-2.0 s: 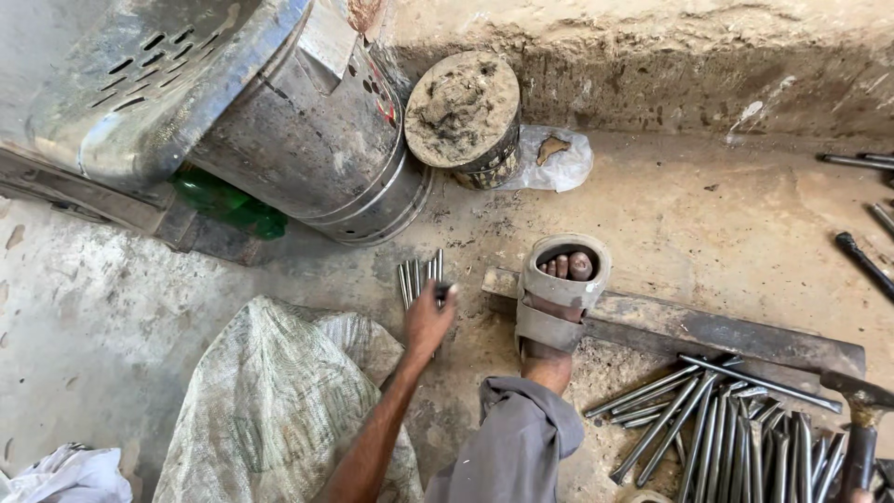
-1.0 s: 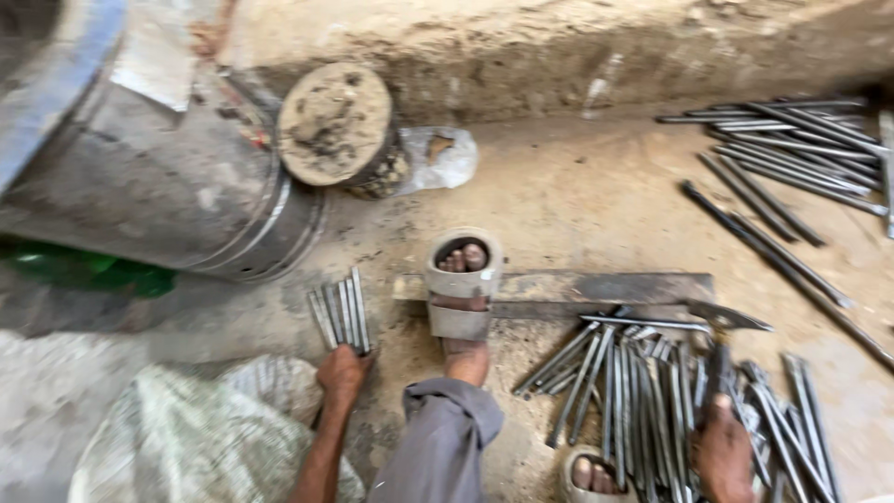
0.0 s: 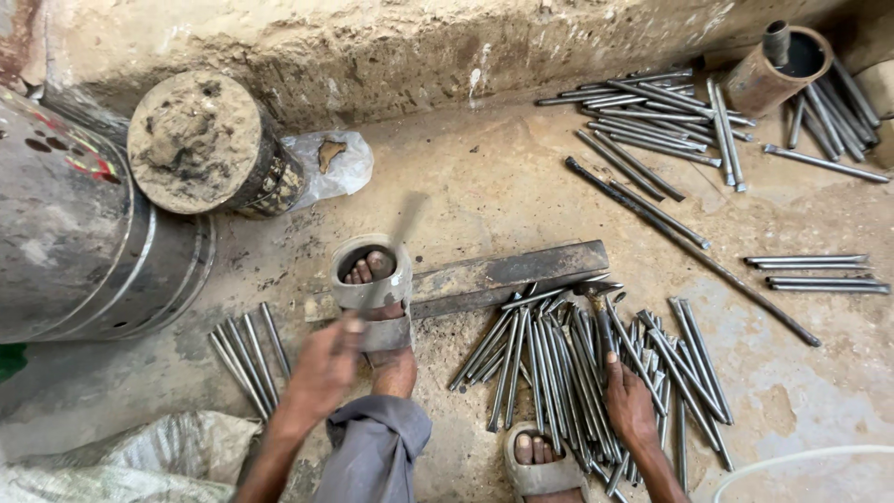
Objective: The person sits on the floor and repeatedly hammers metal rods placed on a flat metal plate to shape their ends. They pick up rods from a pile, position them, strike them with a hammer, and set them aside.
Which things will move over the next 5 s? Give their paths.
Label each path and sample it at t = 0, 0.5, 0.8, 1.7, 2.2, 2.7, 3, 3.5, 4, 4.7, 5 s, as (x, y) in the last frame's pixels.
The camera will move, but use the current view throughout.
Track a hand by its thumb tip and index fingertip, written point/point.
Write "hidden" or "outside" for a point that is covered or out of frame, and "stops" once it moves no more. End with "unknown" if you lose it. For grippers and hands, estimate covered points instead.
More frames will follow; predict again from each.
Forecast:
hammer: (603, 319) (607, 317) (603, 302) (658, 261) (655, 261) (610, 275) (596, 283) (598, 291) (599, 284) (597, 291) (680, 256)
steel rod: (388, 263) (518, 283) (515, 284) (519, 285) (515, 287) (512, 282) (514, 281) (518, 285) (513, 282) (507, 289) (514, 288)
left hand: (352, 328)/(367, 345) (471, 316)/(469, 294) (471, 314)/(466, 303) (469, 326)/(470, 303) (471, 326)/(466, 309) (470, 318)/(465, 303) (477, 307)/(468, 289) (477, 306)/(470, 297) (472, 307)/(466, 301) (471, 314)/(465, 309) (475, 313)/(466, 308)
right hand: (616, 357)/(608, 373) (618, 359)/(611, 379) (613, 350)/(608, 368) (671, 321)/(659, 338) (670, 334)/(660, 350) (626, 328)/(622, 349) (609, 329)/(610, 357) (618, 338)/(615, 359) (612, 327)/(612, 340) (617, 327)/(615, 337) (658, 329)/(647, 332)

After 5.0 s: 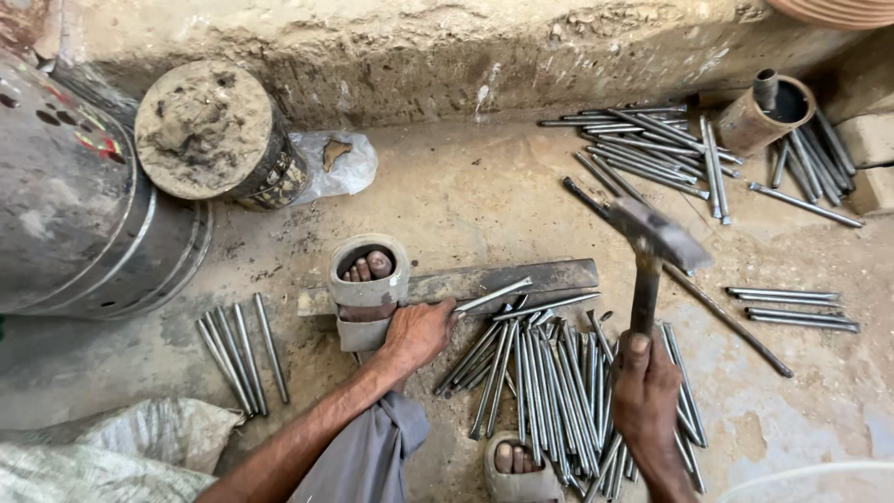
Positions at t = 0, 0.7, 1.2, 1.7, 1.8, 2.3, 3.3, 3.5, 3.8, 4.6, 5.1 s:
hammer: (647, 277) (558, 316) (563, 320) (559, 319) (557, 318) (554, 308) (551, 309) (591, 290) (537, 300) (573, 315) (556, 298)
steel rod: (493, 296) (478, 296) (489, 302) (489, 303) (488, 301) (484, 303) (480, 303) (485, 302) (480, 321) (487, 298) (483, 300)
left hand: (454, 317)/(446, 312) (448, 321)/(437, 317) (452, 319)/(453, 305) (456, 320)/(446, 316) (455, 320)/(444, 317) (451, 323)/(437, 322) (447, 324)/(436, 324) (451, 324)/(439, 323) (446, 337)/(435, 338) (454, 318)/(442, 318) (451, 321)/(437, 321)
right hand: (622, 342)/(613, 346) (571, 358)/(576, 368) (574, 362)/(568, 376) (571, 365)/(568, 377) (570, 364)/(568, 377) (574, 355)/(568, 366) (573, 347)/(570, 362) (600, 346)/(595, 354) (558, 344)/(561, 355) (585, 359)/(577, 386) (580, 342)/(574, 361)

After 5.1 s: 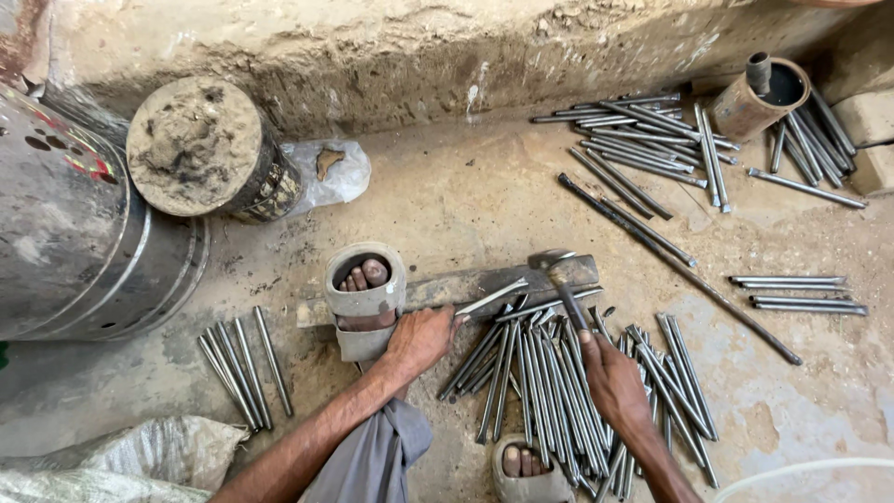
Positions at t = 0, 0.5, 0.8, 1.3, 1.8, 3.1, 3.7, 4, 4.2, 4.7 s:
hammer: (564, 292) (556, 300) (559, 303) (581, 299) (627, 280) (553, 312) (560, 312) (581, 326) (572, 320) (566, 310)
right hand: (590, 335)/(585, 355) (577, 346)/(586, 359) (577, 344)/(579, 357) (590, 353)/(589, 356) (617, 344)/(599, 349) (566, 354)/(563, 359) (570, 359)/(554, 379) (588, 371)/(571, 396) (584, 369)/(569, 384) (587, 363)/(577, 377)

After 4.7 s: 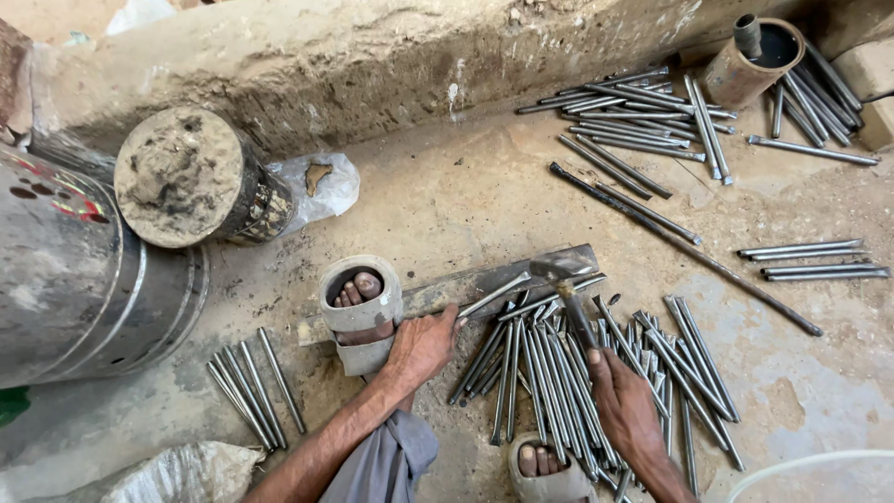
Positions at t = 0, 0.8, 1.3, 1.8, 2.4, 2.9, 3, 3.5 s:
hammer: (573, 303) (543, 306) (562, 297) (573, 324) (574, 304) (582, 292) (563, 302) (555, 304)
right hand: (599, 357)/(591, 371) (577, 351)/(579, 354) (591, 342)/(594, 356) (594, 373)/(587, 393) (593, 357)/(586, 369) (597, 356)/(590, 365) (582, 347)/(579, 354) (584, 347)/(585, 364)

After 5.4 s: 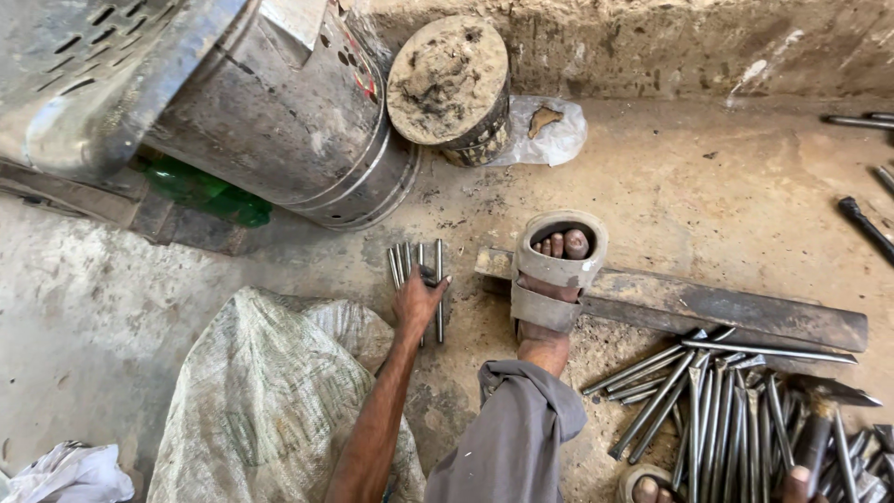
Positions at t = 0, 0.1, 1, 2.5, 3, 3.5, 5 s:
hammer: hidden hidden (802, 425) (818, 439) (843, 435) (868, 379) outside
steel rod: (440, 291) (442, 290) (441, 255) (712, 334) stops
left hand: (449, 281)/(425, 273) (452, 276)/(430, 265) (447, 251)/(433, 240) (668, 344)/(657, 307) (674, 341)/(664, 339) (677, 340)/(665, 342) (678, 347)/(669, 348)

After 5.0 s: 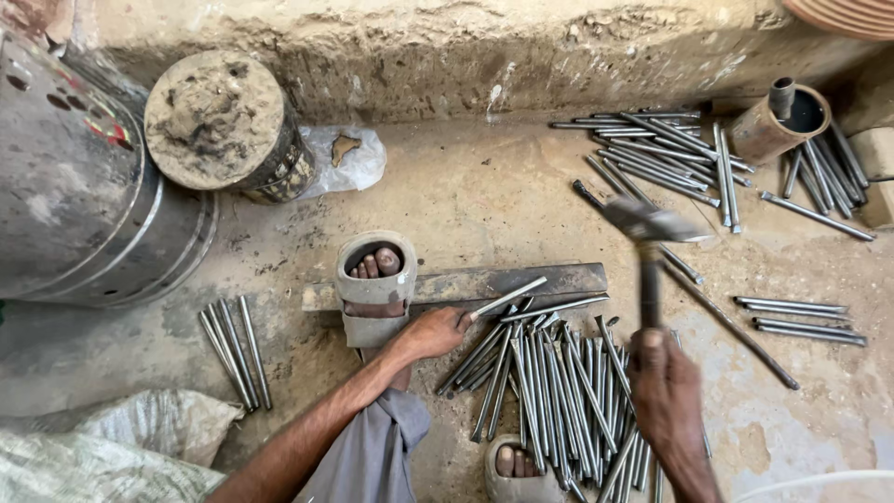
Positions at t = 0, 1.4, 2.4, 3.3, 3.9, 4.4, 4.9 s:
hammer: (648, 265) (581, 316) (581, 312) (624, 289) (602, 307) (641, 301) (615, 290)
left hand: (468, 320)/(466, 322) (473, 321)/(462, 302) (466, 310)/(464, 300) (448, 312)/(461, 295) stops
right hand: (649, 344)/(632, 366) (594, 365)/(585, 387) (595, 363)/(585, 372) (614, 350)/(601, 356) (605, 356)/(597, 358) (626, 359)/(613, 358) (610, 352)/(601, 373)

